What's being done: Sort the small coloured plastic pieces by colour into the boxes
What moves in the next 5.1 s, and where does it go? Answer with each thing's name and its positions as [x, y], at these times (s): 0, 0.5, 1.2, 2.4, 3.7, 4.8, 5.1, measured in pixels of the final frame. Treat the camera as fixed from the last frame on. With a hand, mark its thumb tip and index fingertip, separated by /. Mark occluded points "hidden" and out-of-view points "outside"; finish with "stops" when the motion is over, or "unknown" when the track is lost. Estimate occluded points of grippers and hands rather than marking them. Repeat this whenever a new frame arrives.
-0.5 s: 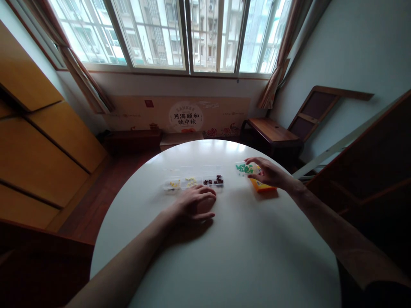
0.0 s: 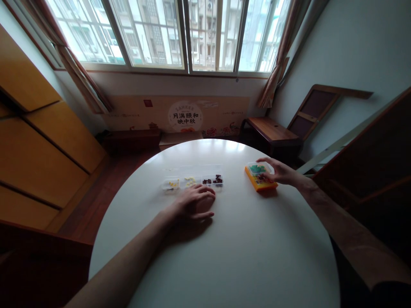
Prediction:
clear plastic box of dark brown pieces: [213, 181] [213, 181] [215, 182] [267, 179] stops
larger clear plastic box for yellow pieces: [190, 181] hidden hidden hidden [196, 182] [204, 185] [209, 184]
left hand: [212, 215]/[216, 202] [210, 195]/[211, 189] [207, 190]/[209, 184] [208, 191]/[210, 181] [199, 186]/[198, 177] [208, 189]/[209, 183] [208, 188]/[206, 179]
right hand: [262, 173]/[257, 163] [228, 173]/[223, 159] [216, 186]/[213, 180] [275, 186]/[268, 176] [213, 194]/[210, 171] [213, 192]/[212, 183] [215, 193]/[216, 182]

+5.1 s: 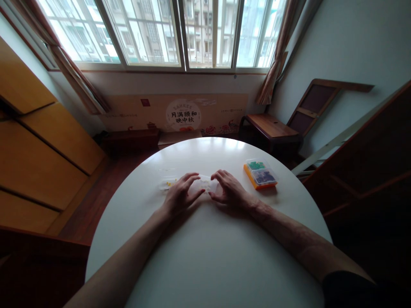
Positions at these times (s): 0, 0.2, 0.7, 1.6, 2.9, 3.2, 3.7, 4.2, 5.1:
larger clear plastic box for yellow pieces: [204, 185] [207, 184] [211, 188] [264, 167] [260, 168] stops
small clear plastic box for yellow pieces: [168, 184] [168, 184] [168, 184] [168, 184] [168, 184] [169, 183] [172, 182] [204, 189] [213, 190]
left hand: [203, 189]/[201, 180] [202, 190]/[199, 182] [200, 189]/[203, 179] [200, 192]/[202, 182] [201, 192]/[203, 188] [193, 187]/[192, 179] [177, 185]/[176, 175] [202, 193]/[207, 183] [204, 190]/[207, 186]
right hand: [210, 194]/[211, 182] [209, 196]/[212, 183] [211, 202]/[214, 188] [262, 179]/[256, 157] [216, 194]/[209, 181] [213, 196]/[206, 182] [214, 196]/[207, 183] [214, 195]/[210, 184] [215, 202]/[211, 182]

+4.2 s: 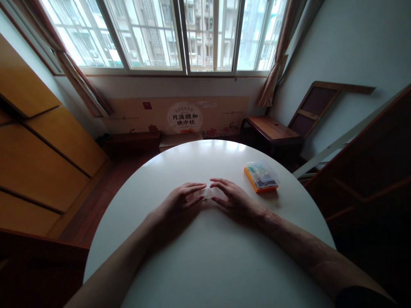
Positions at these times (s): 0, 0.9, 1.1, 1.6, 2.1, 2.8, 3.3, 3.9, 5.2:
small clear plastic box for yellow pieces: [204, 193] [213, 194] [214, 195] [216, 194] [255, 166] [267, 168] stops
left hand: [201, 197]/[207, 187] [204, 194]/[207, 190] [203, 194]/[207, 193] [203, 195]/[207, 193] [202, 197]/[205, 194] [202, 198]/[205, 195] [202, 196]/[206, 189] [213, 220]/[211, 192] [215, 219]/[212, 193]
right hand: [214, 200]/[209, 189] [215, 207]/[211, 187] [214, 209]/[210, 187] [219, 198]/[208, 185] [259, 171]/[249, 158] [269, 173]/[260, 161] [262, 176]/[255, 164] [222, 211]/[219, 186] [223, 211]/[220, 187]

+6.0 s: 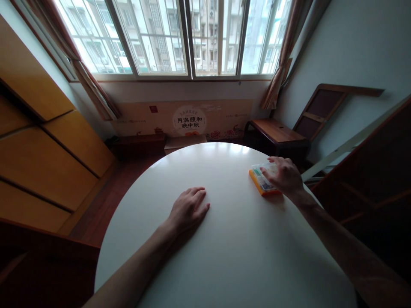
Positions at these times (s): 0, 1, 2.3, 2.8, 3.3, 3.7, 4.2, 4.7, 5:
small clear plastic box for yellow pieces: [271, 170] [219, 199] [212, 200] [211, 199] [212, 201] [208, 196] [215, 194] [218, 196] [219, 194]
bunch of small yellow pieces: hidden hidden hidden hidden hidden [212, 196] [212, 196] [218, 204] [216, 203]
left hand: [207, 204]/[207, 197] [211, 208]/[211, 195] [215, 208]/[214, 197] [213, 206]/[213, 194] [214, 208]/[215, 195] [211, 202]/[207, 184] [209, 202]/[211, 187] [208, 204]/[217, 190] [209, 203]/[217, 190]
right hand: [262, 168]/[268, 160] [213, 207]/[217, 195] [217, 206]/[212, 200] [218, 204]/[210, 199] [219, 203]/[212, 198] [224, 195]/[217, 188] [228, 195]/[223, 187] stops

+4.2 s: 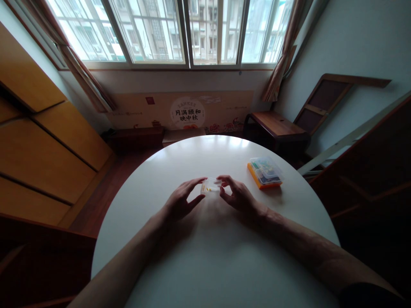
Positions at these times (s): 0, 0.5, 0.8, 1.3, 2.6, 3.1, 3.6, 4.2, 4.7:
larger clear plastic box for yellow pieces: [265, 168] [265, 168] [265, 168] [265, 168] [263, 163] [198, 192] [199, 192] [201, 189] [200, 187]
small clear plastic box for yellow pieces: [209, 187] [213, 190] [214, 188] [199, 184] [156, 176] [162, 180] stops
bunch of small yellow pieces: [207, 189] [213, 197] [208, 197] stops
left hand: [203, 196]/[206, 180] [202, 198]/[211, 183] [203, 197]/[212, 183] [195, 190]/[194, 177] [166, 175]/[148, 159] [201, 200]/[199, 183] [202, 202]/[202, 187] [205, 199]/[206, 187] [202, 198]/[199, 179]
right hand: [223, 189]/[218, 181] [223, 189]/[220, 183] [224, 186]/[220, 181] [222, 182]/[223, 174] [258, 164]/[264, 153] [207, 203]/[201, 187] [209, 202]/[201, 190] [213, 196]/[203, 190] [221, 184]/[214, 182]

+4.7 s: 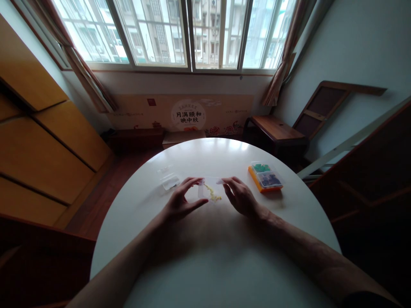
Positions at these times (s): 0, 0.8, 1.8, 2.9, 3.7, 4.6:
clear plastic box of dark brown pieces: [269, 179] [269, 179] [269, 179] [268, 178] [225, 188] [203, 190]
larger clear plastic box for yellow pieces: [205, 189] [214, 190] [203, 183] [198, 175] stops
bunch of small pale yellow pieces: [209, 189] [212, 203] [206, 206] stops
left hand: [207, 200]/[205, 181] [203, 201]/[211, 183] [197, 195]/[194, 177] [199, 191]/[197, 179] [214, 212]/[211, 187] [204, 199]/[201, 182]
right hand: [226, 187]/[219, 185] [227, 189]/[224, 187] [214, 171]/[216, 173] [258, 181]/[272, 164] [219, 198]/[224, 177] [211, 199]/[205, 186]

